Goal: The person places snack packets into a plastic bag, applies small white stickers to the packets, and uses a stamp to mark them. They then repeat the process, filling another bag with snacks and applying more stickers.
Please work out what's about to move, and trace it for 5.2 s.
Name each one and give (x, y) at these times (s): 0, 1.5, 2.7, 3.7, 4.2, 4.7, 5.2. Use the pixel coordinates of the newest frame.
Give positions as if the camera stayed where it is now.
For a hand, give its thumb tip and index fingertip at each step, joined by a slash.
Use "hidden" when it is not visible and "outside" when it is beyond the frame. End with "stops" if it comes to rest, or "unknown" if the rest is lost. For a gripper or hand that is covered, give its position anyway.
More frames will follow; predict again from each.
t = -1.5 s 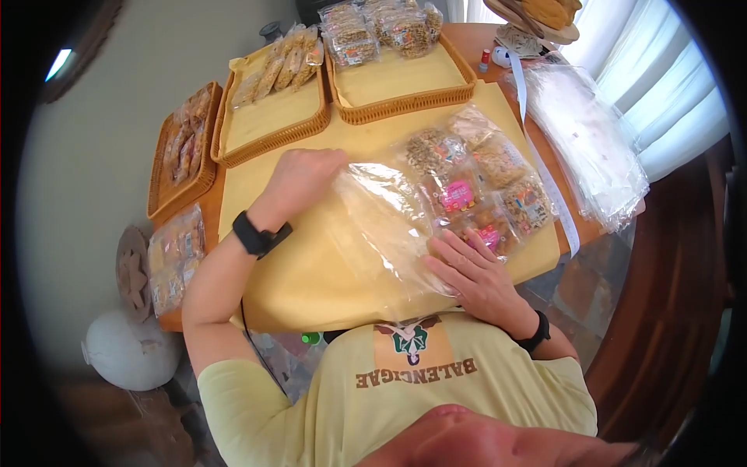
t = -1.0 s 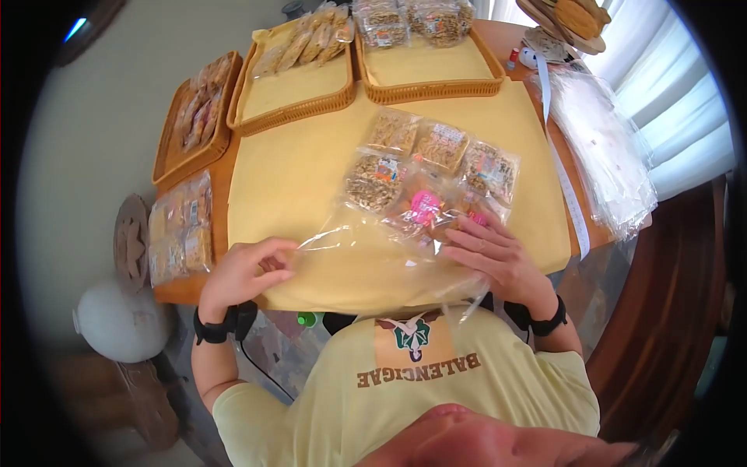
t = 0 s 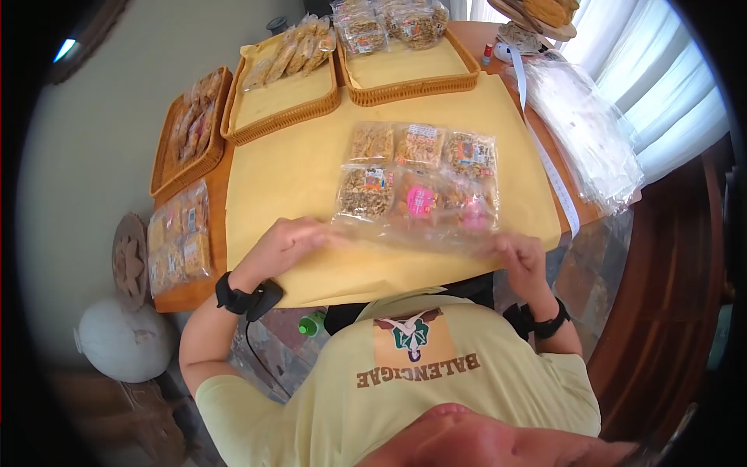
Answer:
clear plastic bag of snack packets: (418, 189) (420, 181) (407, 138) (372, 181) stops
white sticker strip with roll: (537, 140) (537, 140) (537, 140) (537, 140) (537, 142) (499, 134) (482, 148)
left hand: (328, 247)/(342, 234) (329, 226)/(368, 193) (294, 108)/(302, 91) (320, 197)/(329, 151) (329, 215)/(347, 172) (443, 213)/(446, 185) (476, 207)/(472, 204)
right hand: (490, 246)/(483, 244) (501, 214)/(481, 182) (512, 119)/(494, 125) (476, 149)/(481, 153) (565, 194)/(571, 193) (507, 112)/(486, 98) (496, 102)/(483, 84)

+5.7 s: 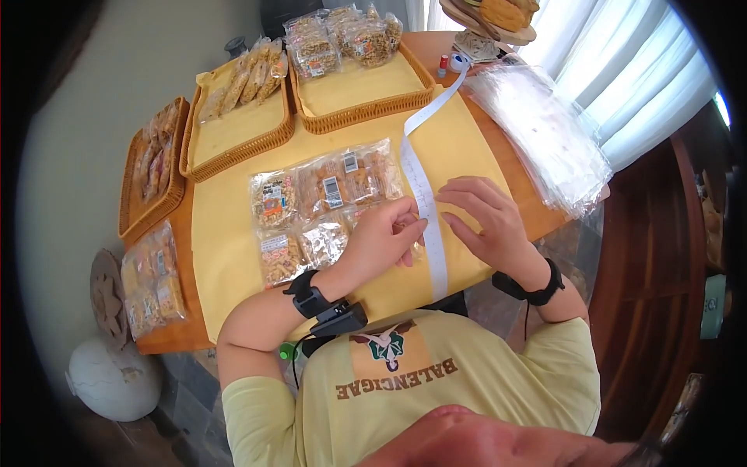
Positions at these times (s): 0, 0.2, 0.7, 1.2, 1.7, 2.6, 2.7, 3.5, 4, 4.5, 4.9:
white sticker strip with roll: (418, 181) (419, 182) (413, 186) (441, 181) (345, 162) stops
small white sticker: hidden hidden (435, 223) (485, 187) (357, 209) (320, 219) (324, 223) (329, 234) (354, 167) (322, 180) (325, 183)
left hand: (424, 225)/(425, 223) (423, 229)/(418, 228) (429, 234)/(426, 233) (441, 266)/(444, 258) (318, 222)/(321, 203) (308, 220)/(304, 211) (309, 224)/(304, 217) (308, 249)/(311, 243) (302, 252)/(316, 220) (303, 255)/(318, 227) (303, 255)/(317, 227)
right hand: (451, 217)/(445, 198) (443, 220)/(440, 202) (442, 230)/(440, 217) (492, 193)/(490, 185) (369, 206)/(367, 200) (329, 221)/(330, 215) (332, 225)/(333, 219) (335, 228)/(331, 223) (359, 162)/(356, 159) (327, 177)/(328, 172) (330, 178)/(333, 174)

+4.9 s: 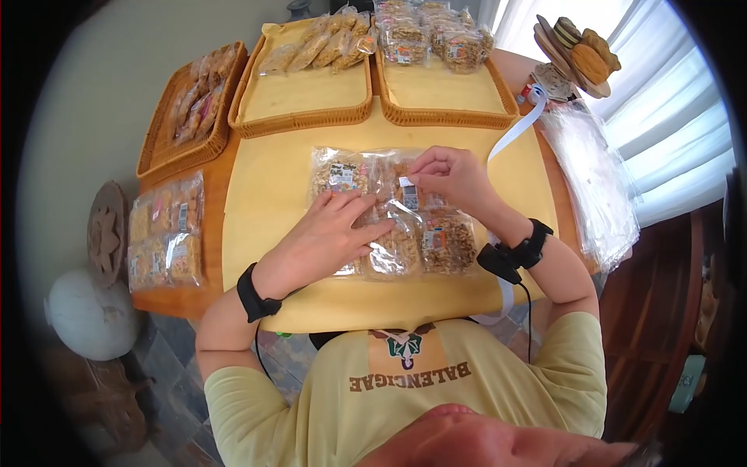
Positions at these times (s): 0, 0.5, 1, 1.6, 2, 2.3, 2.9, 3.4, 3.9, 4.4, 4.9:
small white sticker: (405, 181) (395, 188) (393, 189) (390, 192) (389, 192) (388, 193) (391, 194) (393, 190) (386, 193) (394, 194) (393, 195)
left hand: (365, 251)/(390, 225) (366, 248)/(392, 215) (364, 233)/(387, 194) (363, 231)/(388, 191) (365, 231)/(388, 193) (366, 232)/(386, 195) (369, 232)/(379, 200) (365, 231)/(383, 197) (371, 198)/(361, 188) (380, 196)/(374, 195) (386, 190)/(380, 189)
right hand: (413, 178)/(414, 174) (405, 188)/(406, 182) (401, 188)/(400, 183) (401, 189)/(396, 181) (401, 188)/(395, 181) (395, 187)/(394, 186) (400, 180)/(402, 178) (407, 188)/(401, 182) (404, 194)/(392, 180) (409, 189)/(398, 174) (418, 195)/(405, 182)

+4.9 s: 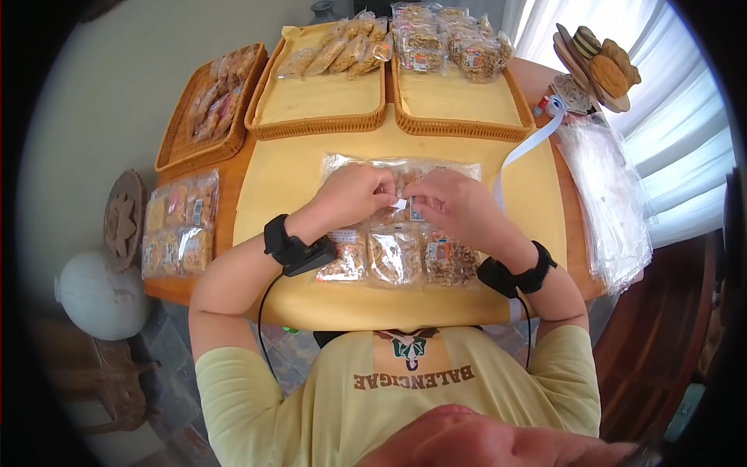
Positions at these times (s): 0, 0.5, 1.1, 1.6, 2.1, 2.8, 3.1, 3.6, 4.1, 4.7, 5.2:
small red and grey stamp: (542, 104) (542, 104) (542, 104) (492, 136) (409, 191) (411, 199) (422, 188) (417, 188) (404, 195) (400, 205) (408, 190)
small grey stamp cap: (537, 111) (537, 111) (537, 111) hidden hidden (381, 204) (367, 201) (346, 197) (349, 197) (351, 196) (361, 202)
left hand: (392, 200)/(386, 198) (388, 203)/(374, 191) (341, 201)/(336, 201) (341, 195)/(339, 196) (376, 244)/(371, 209) (361, 218)/(352, 203) (344, 184)/(337, 191) (355, 198)/(339, 199) (354, 199)/(340, 198) (353, 198)/(338, 200) (362, 207)/(346, 205)
right hand: (423, 207)/(411, 193) (422, 224)/(407, 209) (549, 118)/(553, 104) (544, 111)/(548, 107) (377, 216)/(373, 206) (372, 217)/(373, 199) (403, 201)/(403, 188) (398, 195)/(401, 190) (391, 199)/(396, 194) (385, 202)/(393, 201) (378, 202)/(387, 200)

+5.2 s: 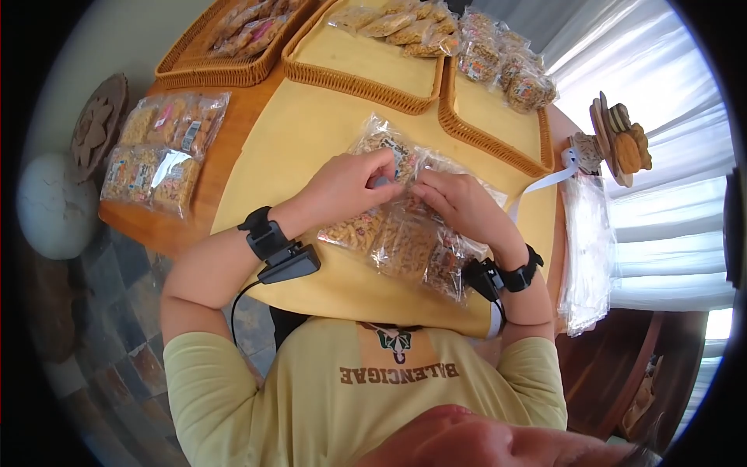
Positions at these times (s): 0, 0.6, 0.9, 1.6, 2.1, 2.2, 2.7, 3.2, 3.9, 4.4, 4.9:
small red and grey stamp: (433, 187) (455, 174) (451, 174) (428, 186) (433, 189) (434, 189) (433, 195) (437, 181) (436, 188) (426, 193) (449, 180)
small grey stamp cap: (381, 182) (380, 173) (384, 173) (401, 174) (398, 181) (399, 181) (397, 186) (398, 169) (399, 176) (404, 189) (427, 177)
left hand: (399, 191)/(379, 182) (397, 183)/(383, 179) (397, 185)/(388, 178) (405, 187)/(401, 162) (398, 197)/(394, 171) (402, 198)/(396, 172) (403, 205)/(388, 183) (398, 175)/(399, 162) (402, 181)/(400, 168) (407, 199)/(406, 186) (403, 186)/(410, 153)
right hand: (418, 191)/(422, 191) (475, 169)/(455, 171) (467, 175)/(450, 174) (446, 185)/(428, 184) (439, 193)/(428, 189) (438, 195)/(429, 190) (433, 201)/(428, 197) (440, 189)/(429, 185) (438, 198)/(428, 189) (432, 195)/(428, 182) (462, 184)/(453, 166)

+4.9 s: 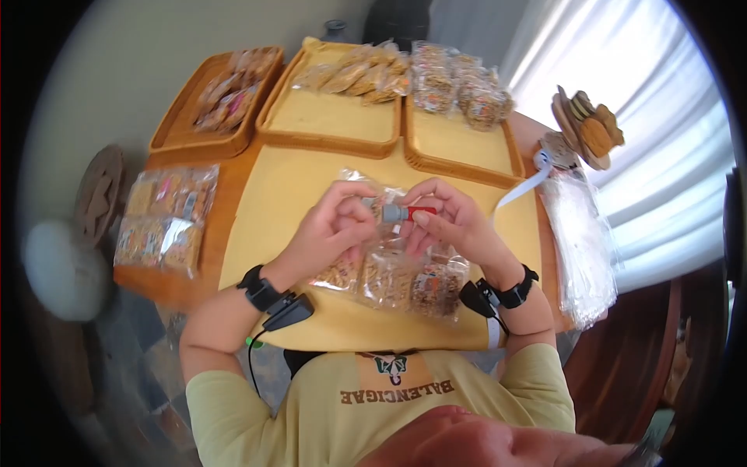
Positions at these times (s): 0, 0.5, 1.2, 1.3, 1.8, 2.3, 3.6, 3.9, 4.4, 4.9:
clear plastic bag of snack packets: (394, 248) (394, 248) (394, 248) (394, 248) (394, 248) (396, 259) (162, 216) (168, 213) (175, 214) (175, 214)
small red and grey stamp: (412, 212) (547, 153) (530, 155) stops
small grey stamp cap: (390, 214) (535, 160) (526, 160) stops
left hand: (369, 226)/(371, 197) (354, 207)/(358, 200) (344, 194)/(348, 194) (334, 184)/(337, 181) (311, 191)/(295, 181) (358, 205)/(341, 208) (125, 186)/(128, 168) (127, 187)/(130, 174) (131, 162)/(131, 133) (418, 295)/(445, 273)
right hand: (418, 214)/(409, 199) (540, 152)/(542, 155) (539, 151)/(542, 155) (542, 164)/(539, 169) (480, 240)/(483, 215) (465, 243)/(461, 236) (183, 179)/(190, 191) (193, 190)/(202, 205) (411, 269)/(406, 250) (572, 294)/(582, 276)

